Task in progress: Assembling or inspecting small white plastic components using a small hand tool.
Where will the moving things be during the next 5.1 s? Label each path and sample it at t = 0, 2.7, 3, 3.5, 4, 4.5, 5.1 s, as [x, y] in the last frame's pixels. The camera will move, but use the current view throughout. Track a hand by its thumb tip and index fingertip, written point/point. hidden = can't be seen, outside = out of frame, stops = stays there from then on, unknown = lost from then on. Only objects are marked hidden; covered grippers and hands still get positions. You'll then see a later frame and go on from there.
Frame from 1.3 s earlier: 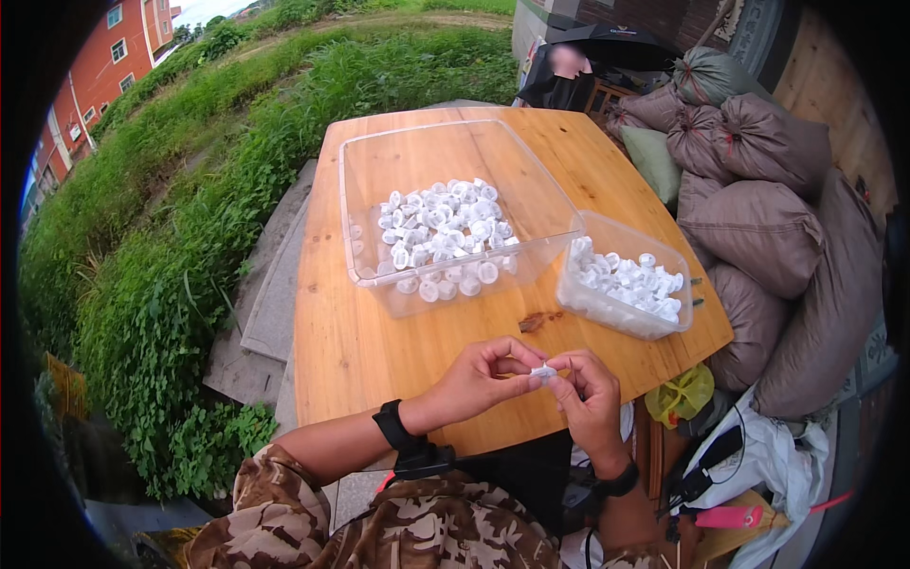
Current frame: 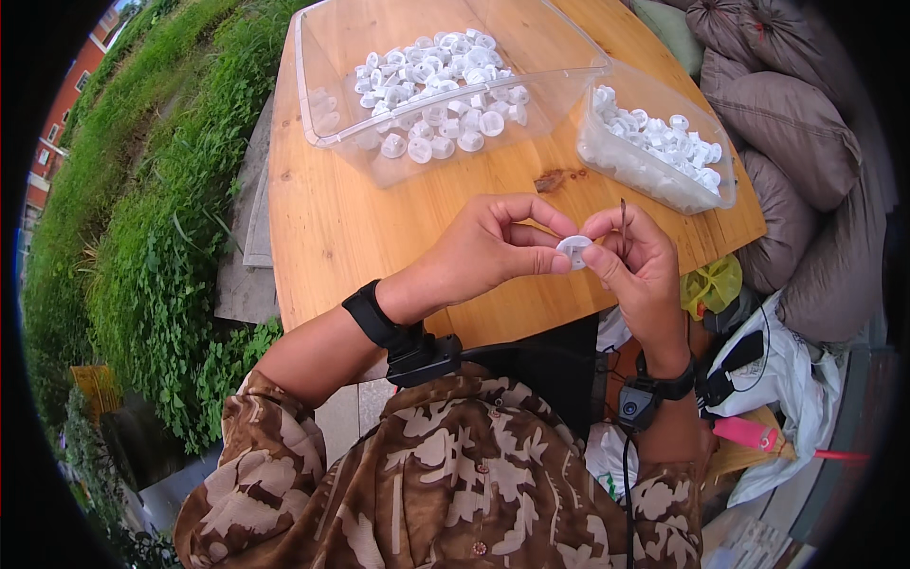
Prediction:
thin metal hand tool: [623, 232] [601, 266] [600, 267] [578, 253] [626, 254] [616, 244] [611, 253]
left hand: [564, 263]/[571, 237] [568, 254]/[566, 228] [568, 256]/[566, 230] [567, 258]/[566, 236] [568, 273]/[574, 251] [568, 254]/[572, 228] [557, 238]/[569, 224]
right hand: [591, 246]/[596, 235] [599, 271]/[594, 241] [598, 273]/[592, 242] [601, 283]/[586, 250] [593, 258]/[591, 236] [595, 232]/[589, 235] [613, 260]/[604, 233]

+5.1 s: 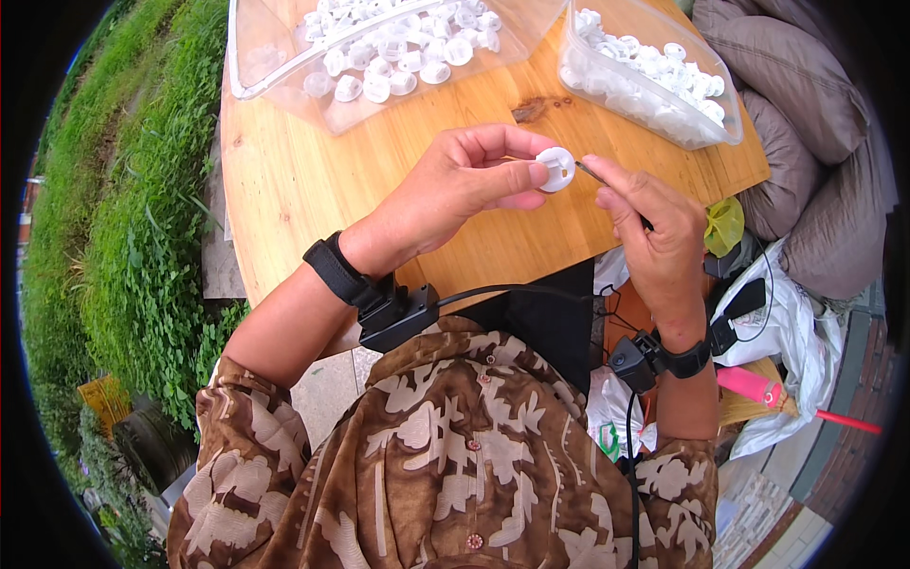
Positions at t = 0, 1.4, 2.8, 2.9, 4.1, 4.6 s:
thin metal hand tool: [609, 186] [577, 201] [576, 175] [582, 176] [583, 160] [577, 165]
left hand: [541, 170]/[555, 153] [548, 185]/[558, 173] [549, 175]/[560, 158] [549, 174]/[560, 157] [547, 171]/[557, 152] [546, 169]/[557, 150]
right hand: [611, 195]/[598, 163] [625, 228]/[597, 194] [616, 217]/[594, 175] [619, 217]/[598, 175] [618, 205]/[601, 163] [611, 206]/[593, 165]

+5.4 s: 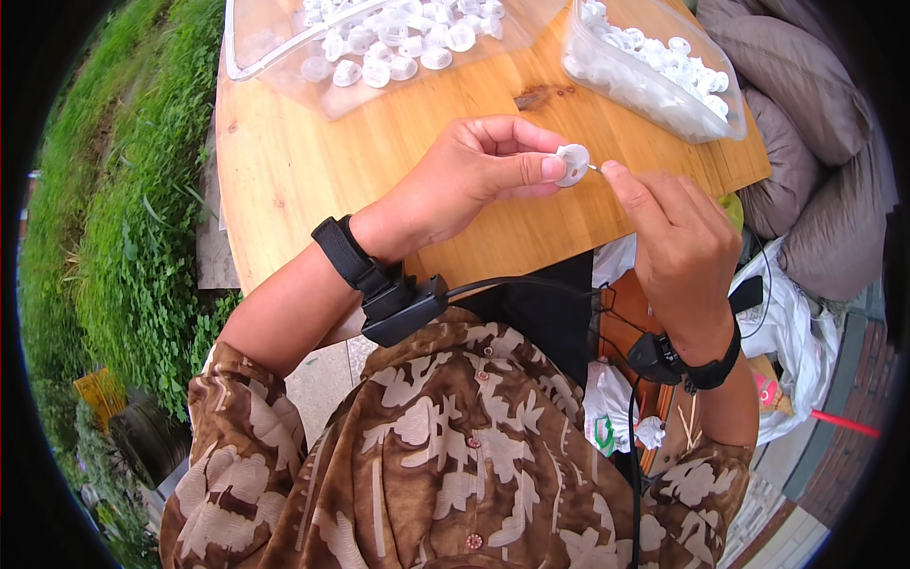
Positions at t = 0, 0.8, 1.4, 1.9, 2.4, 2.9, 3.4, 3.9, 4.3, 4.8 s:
round white plastic component: [572, 164] [563, 149] [563, 149] [561, 148] [562, 150] [569, 160] [565, 149] [556, 148] stops
thin metal hand tool: [599, 169] [586, 160] [571, 163] [587, 164] [572, 163] [627, 165] [616, 145] [605, 168] [582, 161] [577, 164]
left hand: [553, 168]/[561, 158] [544, 151]/[557, 132] [551, 165]/[553, 144] [546, 154]/[551, 137] [549, 164]/[553, 144] [552, 158]/[557, 145] [552, 163]/[561, 137] [539, 148]/[555, 125] unknown
right hand: [638, 201]/[623, 180] [625, 201]/[602, 160] [606, 203]/[594, 167] [627, 206]/[606, 166] [614, 208]/[593, 169] [608, 179]/[605, 142] [582, 154]/[572, 144] [620, 188]/[607, 162] [623, 201]/[603, 166] [618, 202]/[599, 168]

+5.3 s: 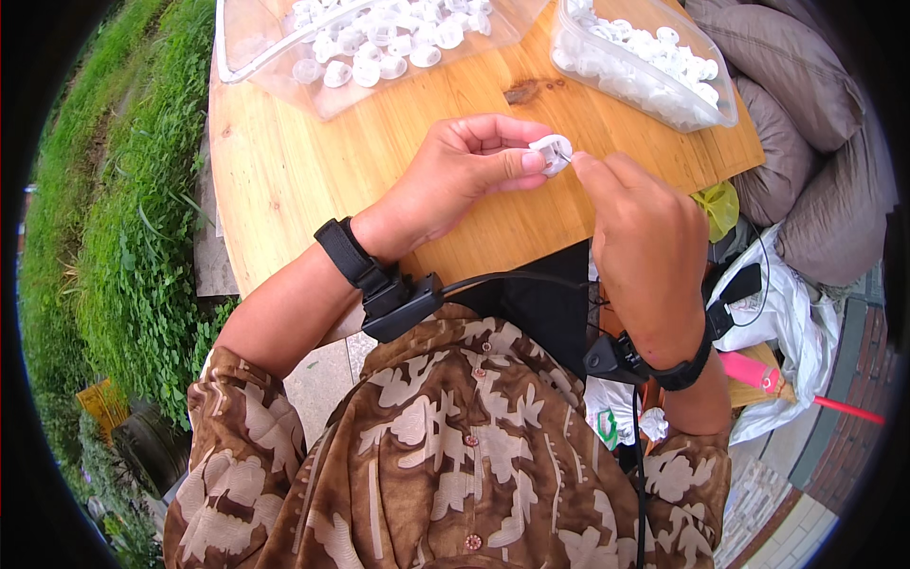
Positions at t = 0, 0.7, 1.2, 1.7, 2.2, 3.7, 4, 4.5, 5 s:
round white plastic component: [552, 154] [544, 135] [546, 140] [547, 149] stops
thin metal hand tool: [566, 158] [568, 142] [564, 146] [561, 155] [585, 148] [556, 157] [559, 159] [557, 160] [571, 151]
left hand: [535, 154]/[549, 136] [531, 140]/[542, 116] [531, 146]/[541, 124] [534, 155]/[543, 136] [530, 148]/[544, 132] [532, 160]/[544, 124] unknown
right hand: [606, 191]/[601, 181] [628, 186]/[593, 143] [614, 188]/[588, 152] [600, 190]/[588, 170] [631, 184]/[605, 153] [604, 200]/[582, 167] [601, 198]/[584, 165] [595, 200]/[582, 168] [612, 194]/[593, 161]

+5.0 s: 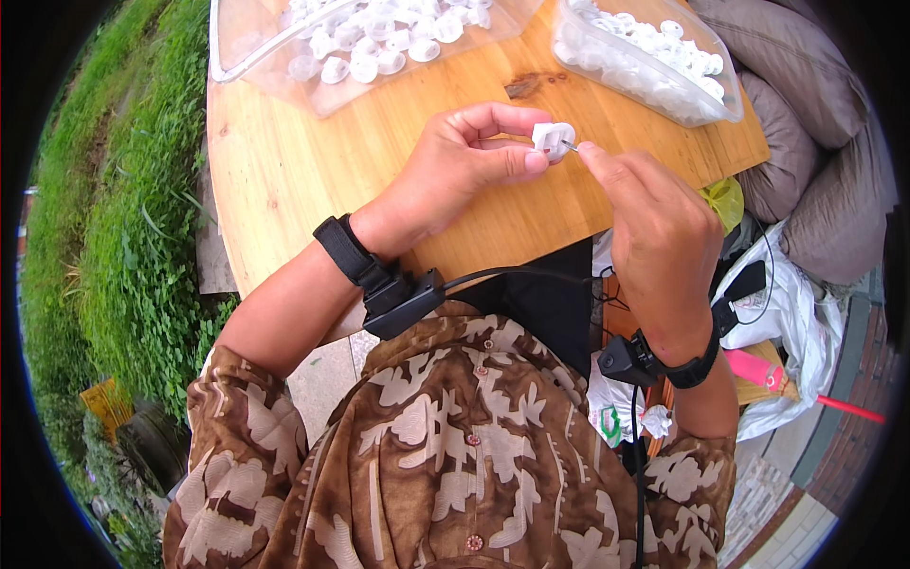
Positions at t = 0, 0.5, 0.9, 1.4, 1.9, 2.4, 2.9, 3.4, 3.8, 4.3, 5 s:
round white plastic component: [553, 139] [555, 144] [556, 145] [554, 151] [553, 164] [555, 145] [555, 146] [555, 149] [543, 130] [545, 132] [547, 138]
thin metal hand tool: [573, 147] [563, 157] [564, 157] [560, 161] [555, 174] [573, 160] [562, 157] [554, 162] [589, 158] [564, 140] [564, 145]
left hand: [539, 158]/[546, 125] [541, 164]/[547, 126] [541, 162]/[549, 131] [541, 166]/[546, 137] [541, 177]/[543, 152] [541, 163]/[550, 129] [540, 163]/[548, 130] [538, 167]/[547, 134] [532, 146]/[543, 106] [535, 150]/[543, 108] [533, 156]/[545, 114]
right hand: [615, 191]/[596, 157] [606, 198]/[592, 167] [603, 198]/[592, 168] [591, 198]/[588, 189] [585, 201]/[582, 196] [614, 197]/[601, 166] [601, 199]/[590, 168] [601, 195]/[589, 177] [618, 203]/[597, 154] [610, 195]/[586, 147] [612, 205]/[588, 153]

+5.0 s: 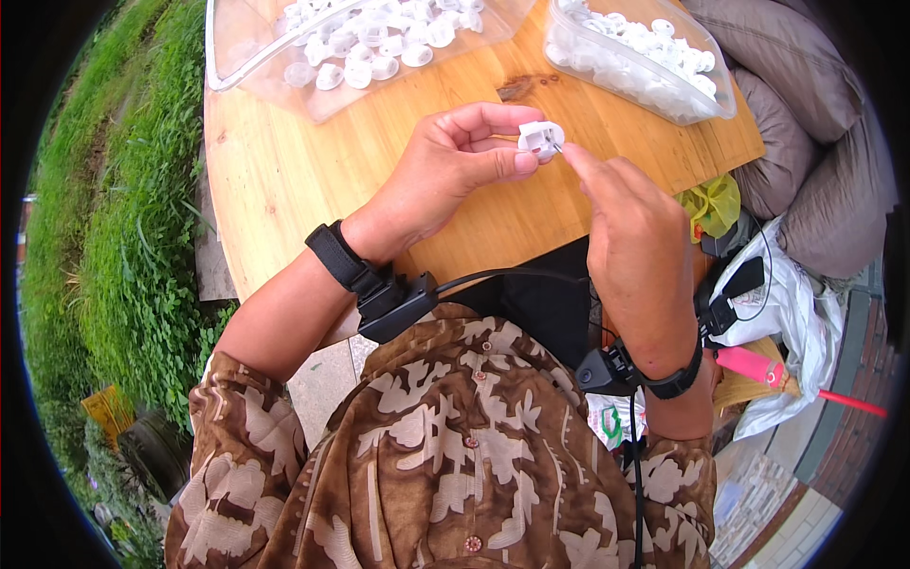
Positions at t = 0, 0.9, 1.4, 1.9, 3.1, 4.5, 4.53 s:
round white plastic component: [540, 139] [538, 138] [537, 139] [537, 145] [542, 139] [520, 39] [509, 3]
thin metal hand tool: [557, 147] [576, 147] [557, 144] [556, 150] [576, 153] outside outside
left hand: [527, 158]/[538, 116] [527, 157]/[533, 120] [527, 159]/[534, 117] [525, 162]/[533, 125] [531, 165]/[534, 125] [533, 157]/[545, 146] [534, 161]/[543, 159]
right hand: [606, 205]/[581, 154] [624, 209]/[597, 161] [599, 200]/[587, 160] [591, 200]/[584, 165] [621, 197]/[597, 155] [552, 28]/[544, 18] outside

